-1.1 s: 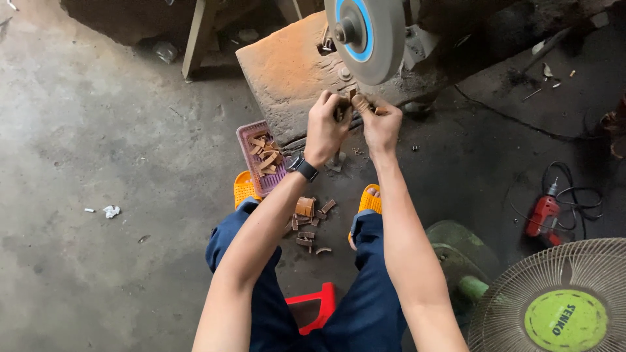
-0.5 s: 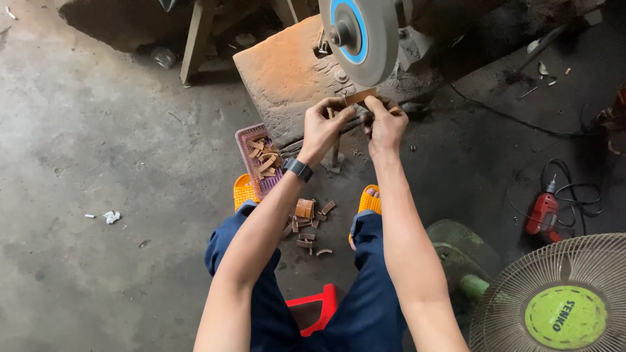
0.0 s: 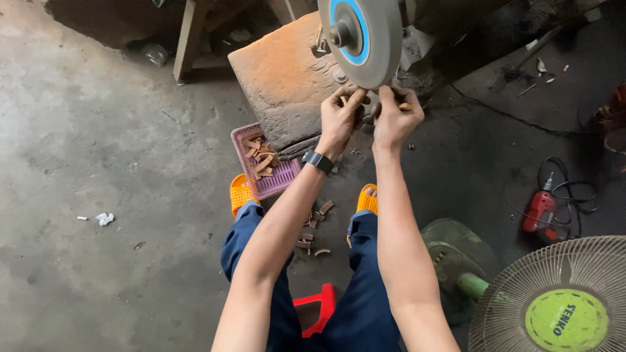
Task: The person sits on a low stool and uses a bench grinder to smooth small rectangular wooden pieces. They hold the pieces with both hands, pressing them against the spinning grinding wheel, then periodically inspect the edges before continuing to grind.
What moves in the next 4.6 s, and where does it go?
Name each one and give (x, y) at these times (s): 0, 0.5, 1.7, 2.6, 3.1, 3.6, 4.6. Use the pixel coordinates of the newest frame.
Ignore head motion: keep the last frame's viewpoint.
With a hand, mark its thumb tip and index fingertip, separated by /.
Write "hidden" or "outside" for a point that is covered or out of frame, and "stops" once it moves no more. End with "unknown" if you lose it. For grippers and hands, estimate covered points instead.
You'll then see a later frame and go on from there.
small rectangular wooden piece: (370, 91) (339, 90) (362, 93) (347, 96) (350, 106) (368, 91) (353, 93)
handful of small wooden strips: (404, 106) hidden (391, 103) (374, 111) (387, 108) (399, 104) (388, 104)
left hand: (363, 89)/(362, 94) (328, 100)/(326, 95) (361, 98)/(353, 94) (341, 109)/(334, 105) (344, 108)/(344, 107) (360, 89)/(358, 94) (351, 96)/(343, 95)
right hand: (383, 89)/(383, 92) (343, 92)/(346, 97) (368, 92)/(363, 90) (348, 98)/(348, 100) (358, 116)/(362, 106) (377, 86)/(374, 91) (365, 97)/(363, 104)

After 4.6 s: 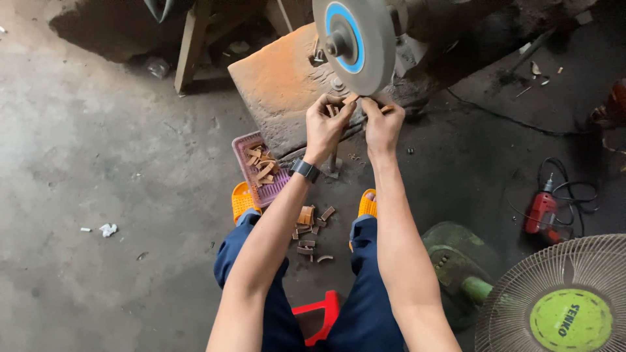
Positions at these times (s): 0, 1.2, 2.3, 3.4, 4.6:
small rectangular wooden piece: (352, 99) (352, 100) (350, 161) (365, 105) (355, 101)
handful of small wooden strips: (386, 109) (386, 110) (360, 158) (385, 124) (372, 120)
left hand: (350, 102)/(342, 101) (350, 104)/(343, 104) (350, 145)/(348, 154) (368, 114)/(366, 113) (354, 111)/(356, 111)
right hand: (364, 103)/(362, 109) (366, 98)/(363, 104) (338, 173)/(346, 173) (367, 104)/(369, 105) (354, 98)/(358, 98)

